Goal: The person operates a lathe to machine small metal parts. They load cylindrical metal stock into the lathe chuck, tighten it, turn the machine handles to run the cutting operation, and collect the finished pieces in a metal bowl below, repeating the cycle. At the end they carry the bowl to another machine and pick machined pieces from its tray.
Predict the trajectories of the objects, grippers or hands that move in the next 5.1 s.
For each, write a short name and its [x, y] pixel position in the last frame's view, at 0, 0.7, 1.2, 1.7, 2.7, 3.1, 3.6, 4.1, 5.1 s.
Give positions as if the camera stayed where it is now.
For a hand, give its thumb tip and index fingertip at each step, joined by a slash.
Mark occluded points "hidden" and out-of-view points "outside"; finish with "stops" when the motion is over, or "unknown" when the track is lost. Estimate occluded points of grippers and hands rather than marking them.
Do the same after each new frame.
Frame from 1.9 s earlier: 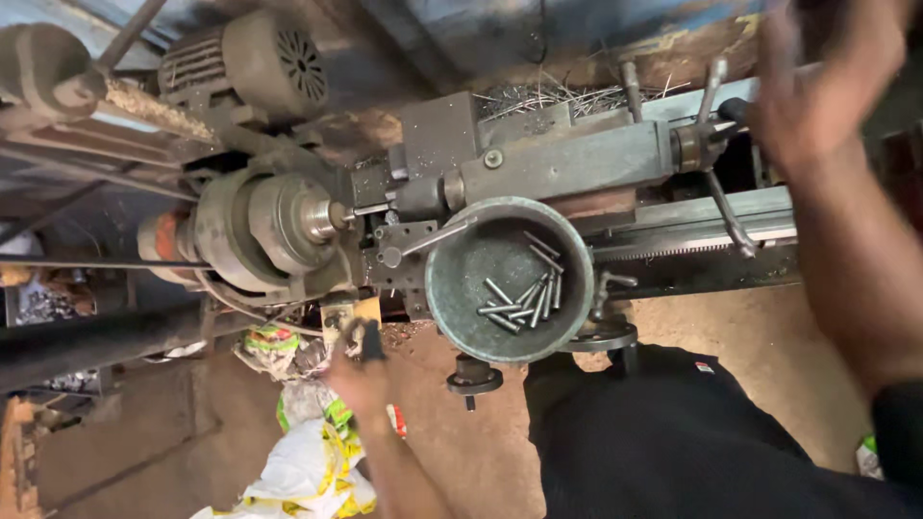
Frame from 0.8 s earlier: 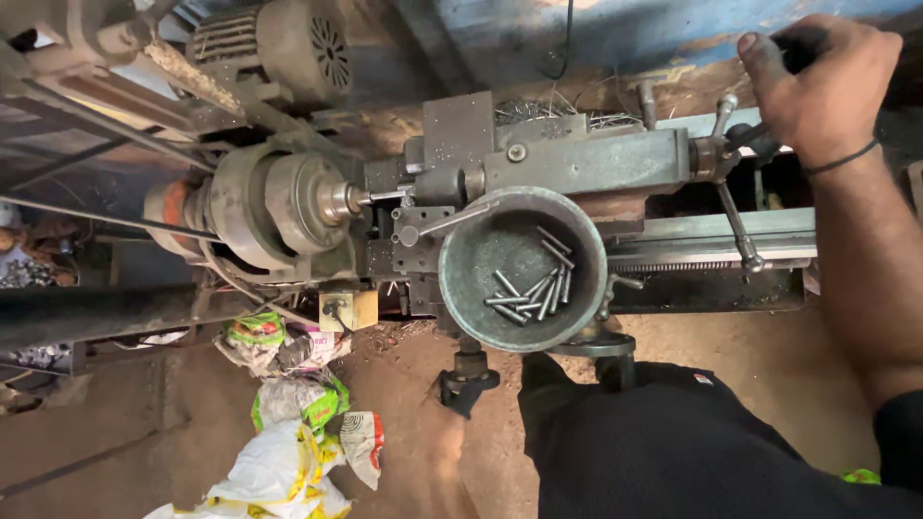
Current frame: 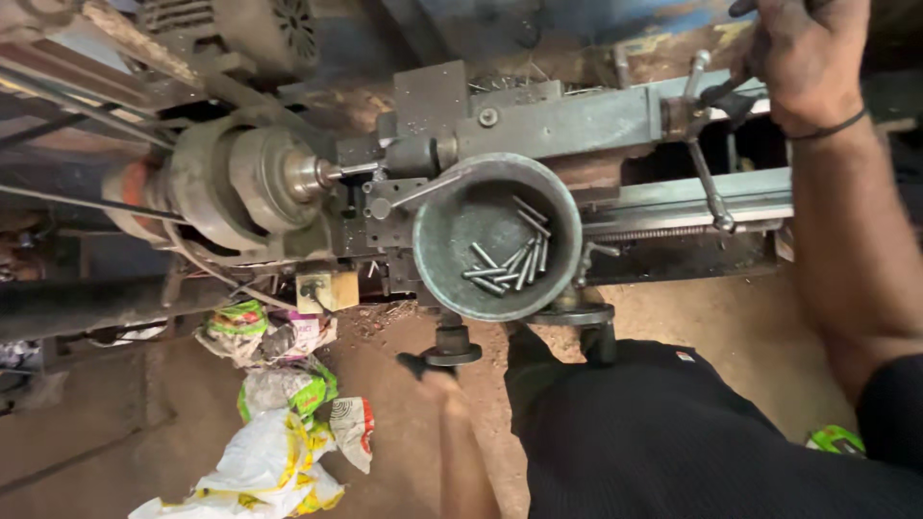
short steel pin: hidden hidden hidden [335, 208] hidden hidden [357, 171] stops
left hand: [411, 341]/[409, 341] [489, 267]/[498, 237] [456, 251]/[455, 214] [330, 217]/[344, 200] [346, 177]/[361, 171] [342, 181]/[357, 169] [346, 292]/[333, 282] [428, 358]/[455, 355] [453, 349]/[416, 342]
right hand: outside/[755, 25] [699, 127]/[668, 158] [676, 141]/[663, 160] [676, 141]/[671, 162] [687, 155]/[691, 166] [884, 181]/[821, 201] [768, 20]/[774, 3] [742, 8]/[741, 9] [741, 15]/[734, 21]

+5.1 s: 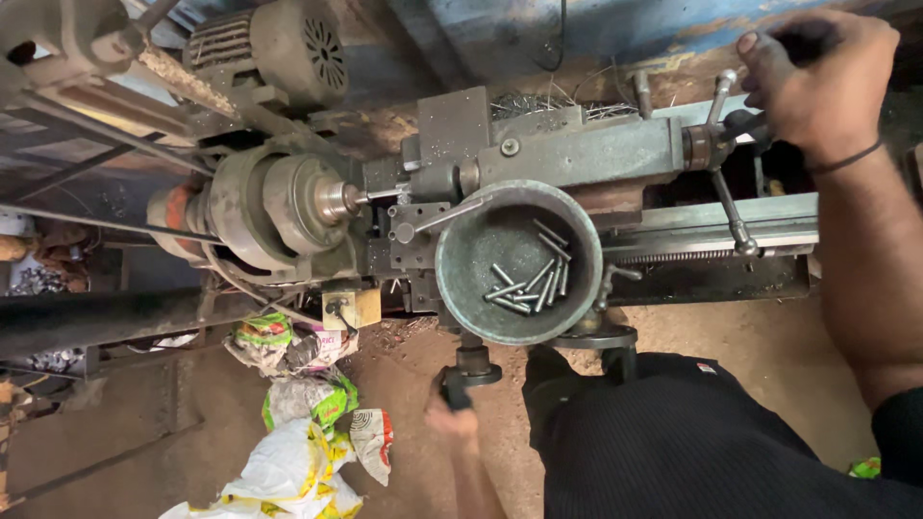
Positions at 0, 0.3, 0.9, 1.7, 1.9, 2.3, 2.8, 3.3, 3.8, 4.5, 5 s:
short steel pin: hidden hidden hidden hidden [474, 242] [444, 227] [408, 208] [383, 195] stops
left hand: [472, 368]/[436, 360] [485, 369]/[463, 364] [396, 358]/[385, 364] [482, 303]/[490, 278] [462, 281]/[466, 232] [357, 206]/[372, 175] [367, 204]/[384, 191] [356, 215]/[370, 178] [440, 349]/[434, 340] [481, 383]/[481, 370] [494, 377]/[458, 374]
right hand: [764, 47]/[757, 52] [775, 26]/[763, 62] [823, 37]/[786, 89] [697, 163]/[686, 156] [690, 163]/[687, 152] [695, 163]/[697, 158] [750, 190]/[750, 196] [893, 216]/[836, 222] [774, 53]/[779, 41] [775, 51]/[768, 53] [771, 51]/[772, 66]

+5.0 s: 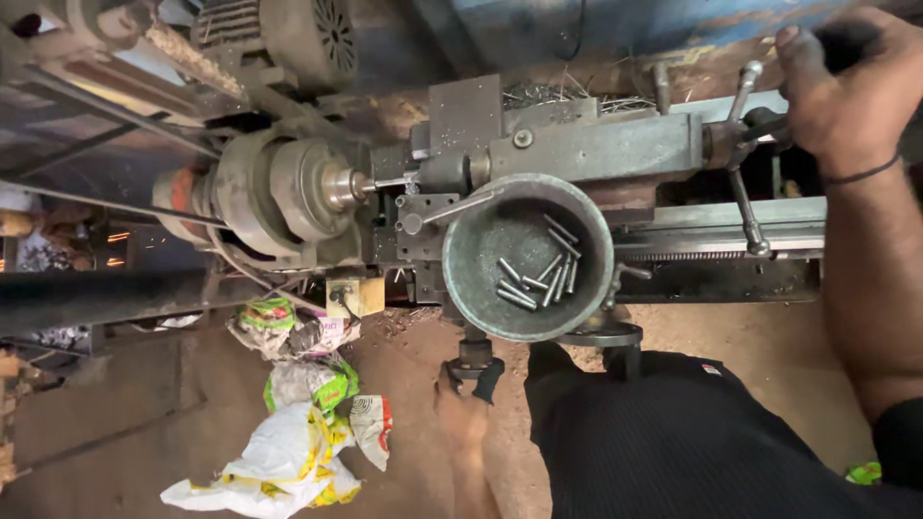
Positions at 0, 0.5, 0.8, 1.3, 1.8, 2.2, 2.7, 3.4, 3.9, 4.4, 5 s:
short steel pin: hidden hidden hidden hidden [466, 230] [432, 205] [399, 181] [389, 181] stops
left hand: [496, 370]/[460, 365] [501, 362]/[476, 357] [445, 349]/[432, 353] [492, 317]/[511, 277] [444, 265]/[454, 235] [376, 183]/[393, 159] [374, 188]/[386, 181] [365, 252]/[361, 210] [486, 383]/[485, 374] [482, 365]/[478, 352] [491, 368]/[449, 360]
right hand: [801, 46]/[800, 62] [813, 40]/[805, 50] [831, 80]/[804, 122] [793, 129]/[745, 164] [722, 162]/[712, 161] [733, 162]/[726, 139] [724, 163]/[722, 140] [863, 217]/[869, 195] [845, 192]/[828, 167] [833, 178]/[810, 168] [772, 163]/[777, 166]

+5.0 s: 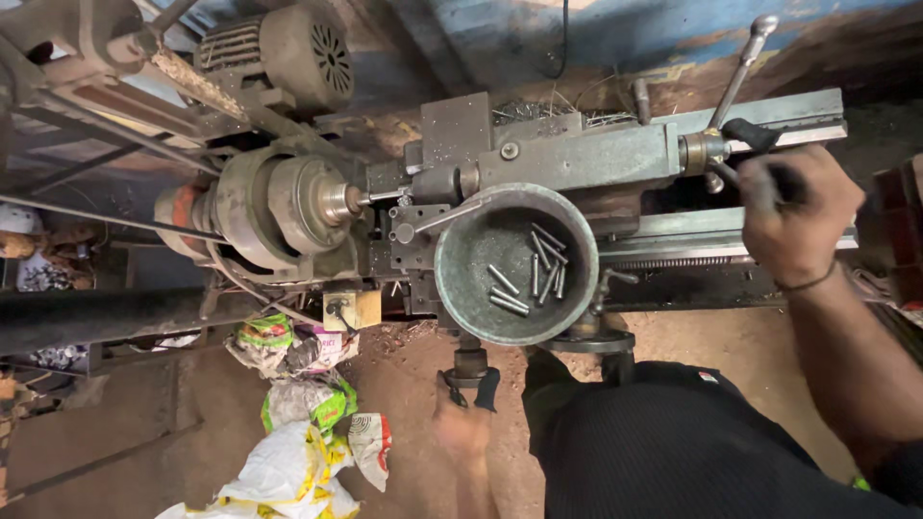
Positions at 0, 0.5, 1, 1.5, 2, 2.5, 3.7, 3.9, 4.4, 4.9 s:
short steel pin: [502, 278] [502, 278] [502, 278] [499, 274] [496, 270] [494, 266] [392, 198] stops
left hand: [487, 378]/[445, 372] [444, 374]/[440, 374] [404, 372]/[393, 371] [494, 279]/[491, 280] [478, 304]/[488, 288] [479, 291]/[484, 271] [367, 206]/[381, 199] [370, 207]/[386, 195] [362, 208]/[378, 188] [439, 366]/[430, 352]
right hand: [747, 170]/[753, 173] [725, 201]/[732, 182] [812, 60]/[829, 30] [722, 123]/[711, 107] [705, 134]/[700, 109] [703, 131]/[700, 114] [706, 159]/[693, 122] [706, 176]/[700, 144] [869, 203]/[822, 228] unknown

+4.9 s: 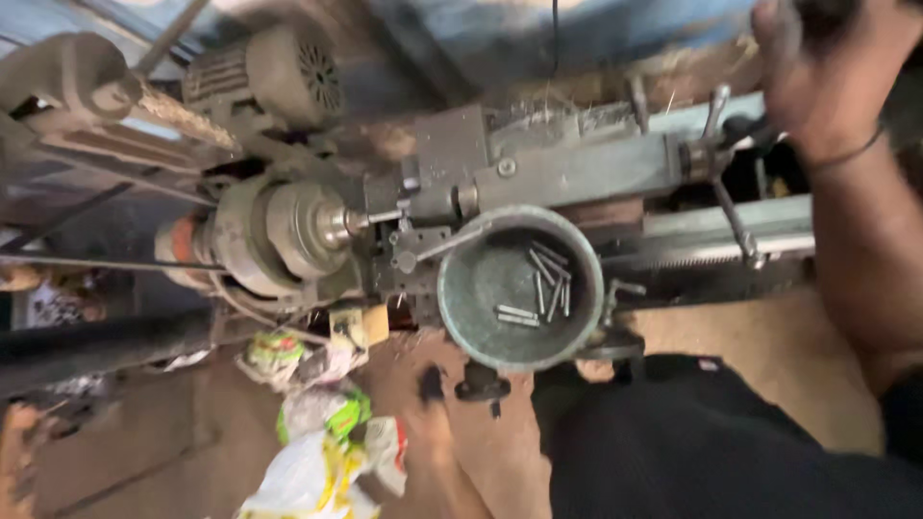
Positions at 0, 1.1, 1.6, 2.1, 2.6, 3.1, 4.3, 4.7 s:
left hand: [450, 376]/[439, 362] [484, 403]/[472, 383] [496, 393]/[458, 383] [467, 381]/[449, 375] [444, 370]/[423, 341] [493, 316]/[496, 306] [367, 229]/[376, 216] [365, 228]/[374, 203]

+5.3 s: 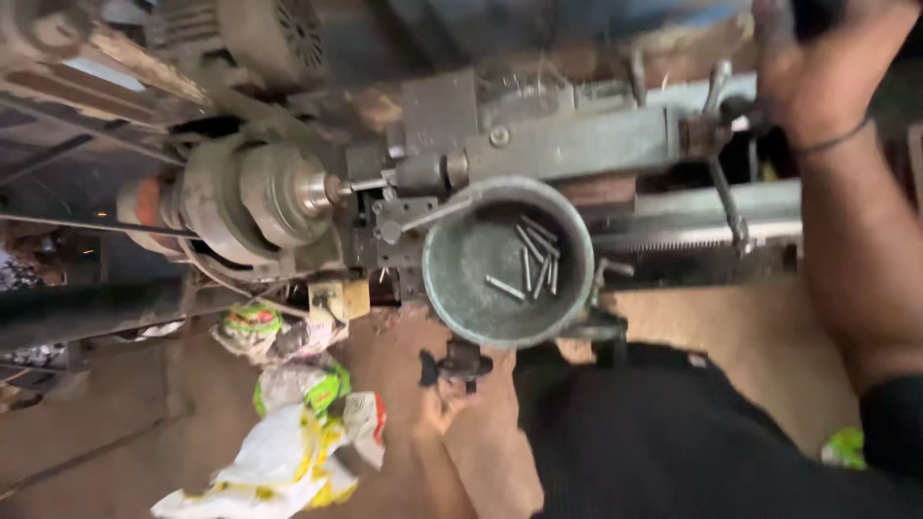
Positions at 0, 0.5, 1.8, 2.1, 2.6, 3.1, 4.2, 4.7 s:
spoked tailstock feed handle: [708, 133] [713, 129] [709, 130] [703, 127] [697, 130] [688, 135] [697, 142] [695, 141]
short steel pin: [505, 287] [505, 287] [505, 287] [505, 287] [468, 247] [430, 205] [367, 186] [364, 186]
left hand: [427, 372]/[447, 366] [486, 360]/[485, 356] [458, 355]/[436, 347] [415, 355]/[388, 331] [498, 279]/[486, 271] [431, 252]/[430, 204] [342, 195]/[356, 186] [330, 217]/[344, 173]

